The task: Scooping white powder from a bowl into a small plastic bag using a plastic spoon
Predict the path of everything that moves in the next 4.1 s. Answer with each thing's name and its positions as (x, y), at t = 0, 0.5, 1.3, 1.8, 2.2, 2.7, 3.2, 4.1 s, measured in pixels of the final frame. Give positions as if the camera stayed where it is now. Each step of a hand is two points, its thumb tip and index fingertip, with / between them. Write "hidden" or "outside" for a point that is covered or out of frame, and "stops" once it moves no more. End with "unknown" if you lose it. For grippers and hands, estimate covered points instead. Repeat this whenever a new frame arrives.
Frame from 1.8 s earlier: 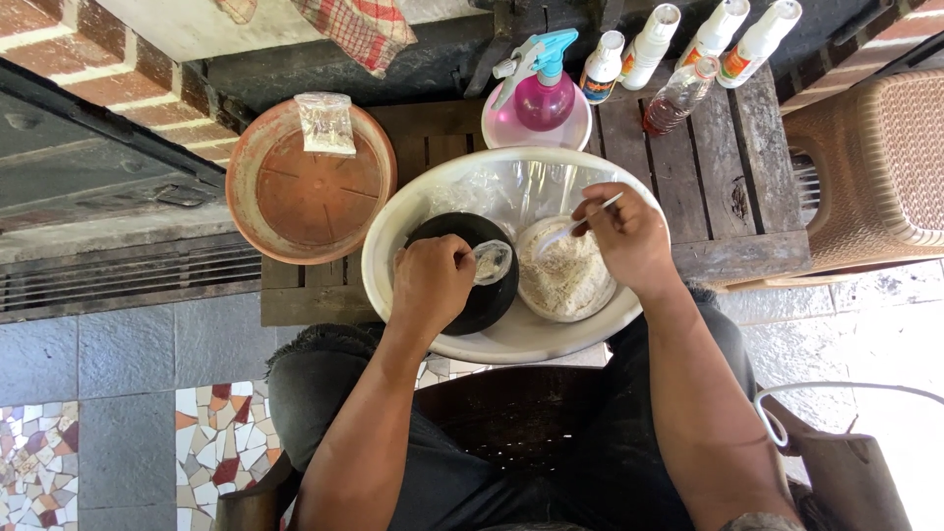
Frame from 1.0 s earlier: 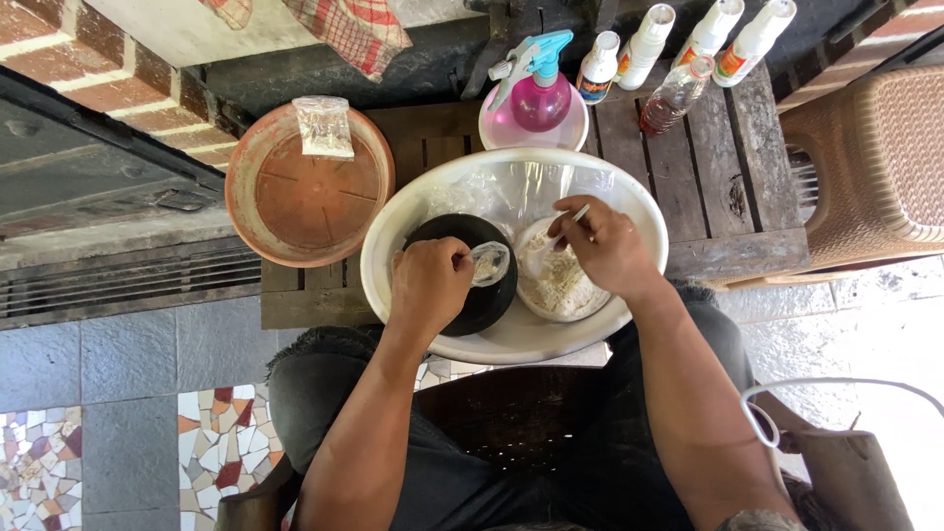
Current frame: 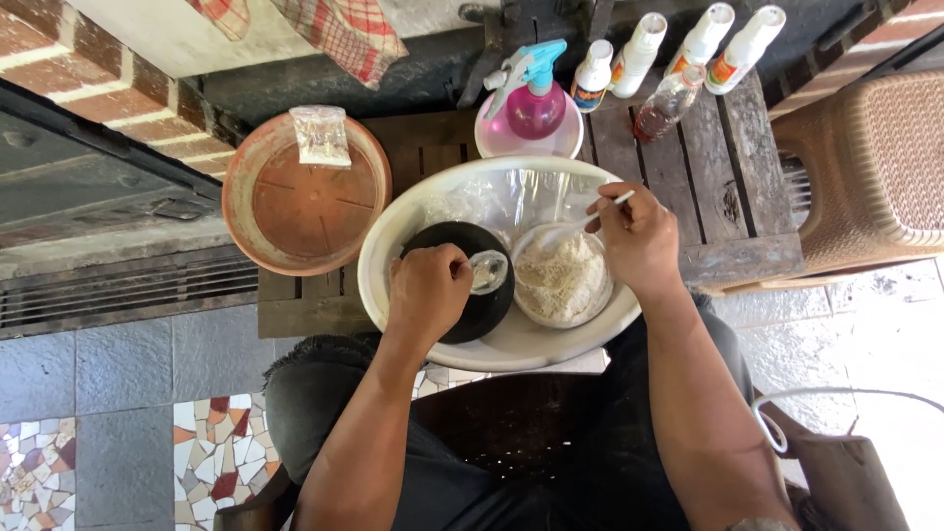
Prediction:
white plastic spoon: (584, 220) (595, 226) (585, 237) (586, 240) (574, 245) (577, 233) stops
right hand: (609, 203)/(600, 195) (618, 209)/(606, 195) (602, 221)/(587, 209) (609, 217)/(594, 207) (584, 229)/(572, 219) (595, 218)/(584, 207) stops

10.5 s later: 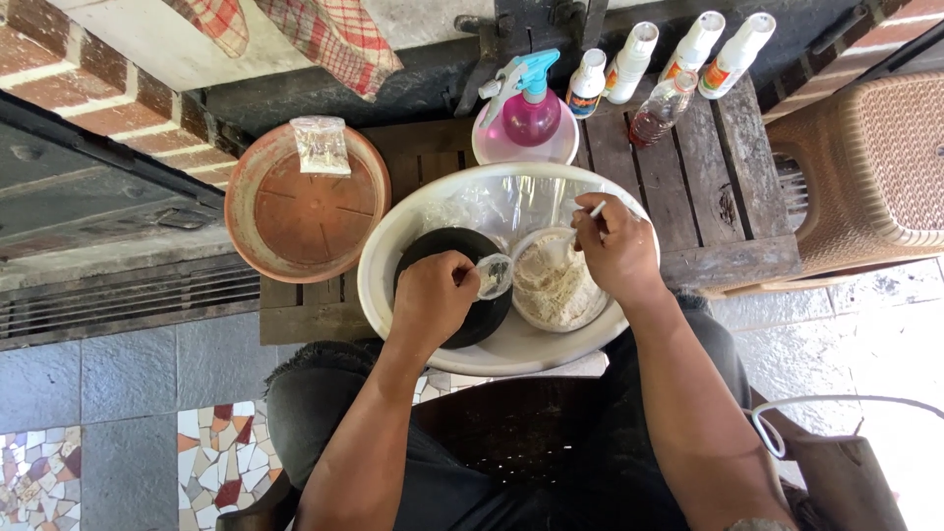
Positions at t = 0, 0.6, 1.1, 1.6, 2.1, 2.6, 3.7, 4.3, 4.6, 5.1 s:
white plastic spoon: (569, 237) (590, 230) (506, 265) (572, 228) (574, 228) (577, 225) (581, 223) (585, 226) (526, 252) (576, 227)
left hand: (473, 275)/(474, 277) (482, 279)/(484, 278) (474, 272)/(480, 276) (453, 269)/(453, 277) (464, 279)/(460, 270) (468, 275)/(467, 274) (470, 276)/(471, 276) (478, 278)/(478, 281) (475, 271)/(475, 276) (452, 270)/(452, 280)
right hand: (584, 216)/(582, 205) (622, 195)/(612, 186) (510, 261)/(503, 259) (597, 212)/(592, 198) (596, 212)/(591, 196) (598, 211)/(594, 193) (602, 204)/(600, 187) (619, 199)/(618, 186) (545, 239)/(542, 223) (600, 213)/(593, 200)

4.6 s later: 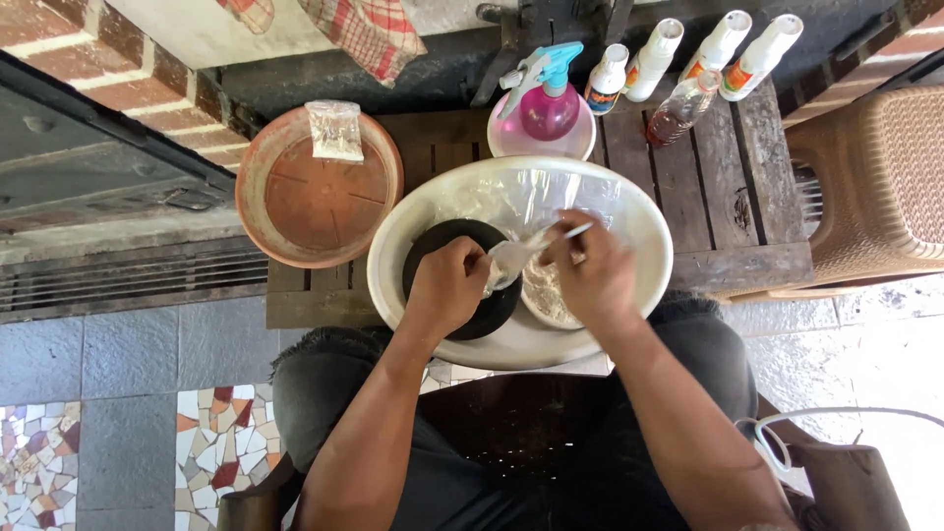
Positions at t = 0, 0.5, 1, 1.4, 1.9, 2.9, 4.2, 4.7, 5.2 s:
white plastic spoon: (538, 245) (589, 222) (582, 225) (592, 221) (595, 225) (598, 218) (600, 220) (598, 222) (607, 221)
left hand: (485, 263)/(485, 268) (462, 261)/(461, 271) (473, 261)/(474, 266) (473, 263)/(474, 266) (474, 266)/(477, 268) (476, 266)/(477, 269) (481, 269)/(480, 272) stops
right hand: (557, 233)/(556, 216) (614, 209)/(608, 195) (603, 216)/(598, 195) (618, 209)/(610, 196) (618, 208)/(614, 193) (622, 199)/(621, 185) (625, 201)/(622, 190) (624, 199)/(623, 188) (644, 193)/(640, 182)

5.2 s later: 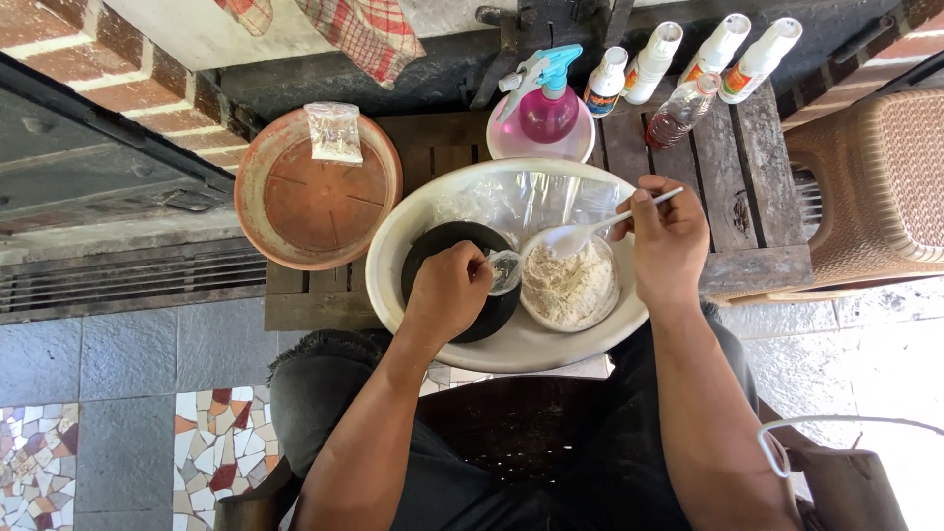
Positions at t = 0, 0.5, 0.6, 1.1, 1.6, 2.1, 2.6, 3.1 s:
white plastic spoon: (608, 223) (516, 263) (532, 260) (583, 223) (566, 241) (591, 223) (581, 229) (597, 224)
left hand: (485, 269)/(484, 272) (486, 262)/(487, 265) (482, 260)/(483, 265) (466, 263)/(469, 259) (467, 261)/(474, 259) (471, 265)/(476, 263) stops
right hand: (645, 195)/(640, 184) (521, 263)/(512, 254) (531, 258)/(520, 247) (603, 213)/(596, 195) (577, 227)/(571, 212) (615, 209)/(610, 193) (605, 216)/(599, 203) (620, 209)/(616, 197)

